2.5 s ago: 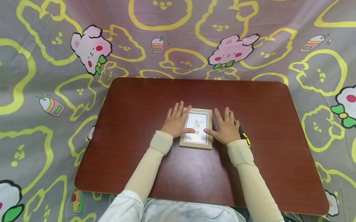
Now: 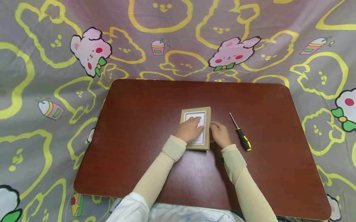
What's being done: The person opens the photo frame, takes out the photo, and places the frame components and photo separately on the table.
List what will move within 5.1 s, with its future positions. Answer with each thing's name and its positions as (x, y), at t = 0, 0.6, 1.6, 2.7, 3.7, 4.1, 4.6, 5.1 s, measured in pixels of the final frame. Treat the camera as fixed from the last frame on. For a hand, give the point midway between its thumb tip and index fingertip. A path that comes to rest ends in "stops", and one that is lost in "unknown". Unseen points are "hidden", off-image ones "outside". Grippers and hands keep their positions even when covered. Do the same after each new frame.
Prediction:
wooden photo frame: (195, 128) (194, 126) (192, 121) (199, 117) (198, 116) stops
left hand: (202, 121) (206, 119) (200, 114) (201, 110) (191, 105) (185, 104) (184, 106) (182, 107)
right hand: (210, 124) (208, 122) (203, 118) (201, 122) (204, 122) (205, 120) (207, 121) (208, 121)

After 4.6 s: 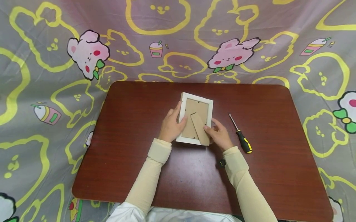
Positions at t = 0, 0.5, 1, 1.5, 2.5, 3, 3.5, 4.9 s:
wooden photo frame: (195, 120) (195, 121) (195, 122) (196, 126) (197, 129) stops
left hand: (183, 108) (181, 110) (181, 112) (183, 117) (184, 120) (187, 124) (189, 129) (187, 130)
right hand: (206, 123) (208, 123) (209, 122) (208, 126) (209, 129) (209, 127) (209, 127) (219, 127)

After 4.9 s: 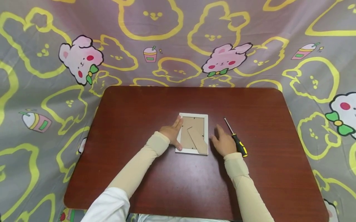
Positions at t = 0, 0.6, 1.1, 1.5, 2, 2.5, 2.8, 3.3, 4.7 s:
black and yellow screwdriver: (235, 138) (235, 137) (235, 136) (231, 134) (217, 134) (208, 132) (205, 131) (204, 129) (200, 121)
right hand: (214, 130) (236, 143) (242, 143) (233, 138) (221, 140) (214, 137) (210, 135) (210, 133) (205, 115)

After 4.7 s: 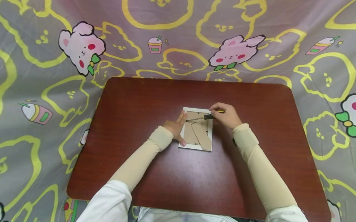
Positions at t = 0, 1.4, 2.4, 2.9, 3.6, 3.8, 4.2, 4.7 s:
black and yellow screwdriver: (206, 117) (199, 114) (202, 117) (204, 127) (200, 127) (199, 129) (198, 126) (198, 116)
right hand: (211, 111) (201, 106) (204, 113) (207, 134) (200, 136) (197, 135) (195, 132) (199, 123)

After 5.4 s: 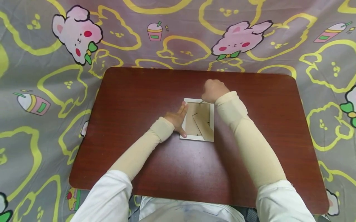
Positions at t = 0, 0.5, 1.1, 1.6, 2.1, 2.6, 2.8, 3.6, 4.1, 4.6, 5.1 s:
black and yellow screwdriver: (202, 101) (207, 101) (218, 103) (206, 112) (205, 110) (203, 110) (205, 112) (203, 119) (204, 124) (204, 115) (201, 125)
right hand: (208, 96) (211, 99) (222, 87) (208, 92) (207, 90) (204, 92) (207, 95) (202, 109) (203, 114) (204, 96) (200, 116)

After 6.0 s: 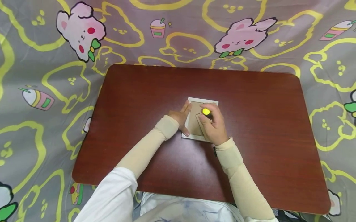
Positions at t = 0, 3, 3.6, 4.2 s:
black and yellow screwdriver: (207, 115) (191, 116) (192, 115) (198, 112)
left hand: (190, 119) (175, 118) unknown
right hand: (200, 110) (171, 110) (181, 112) (191, 110)

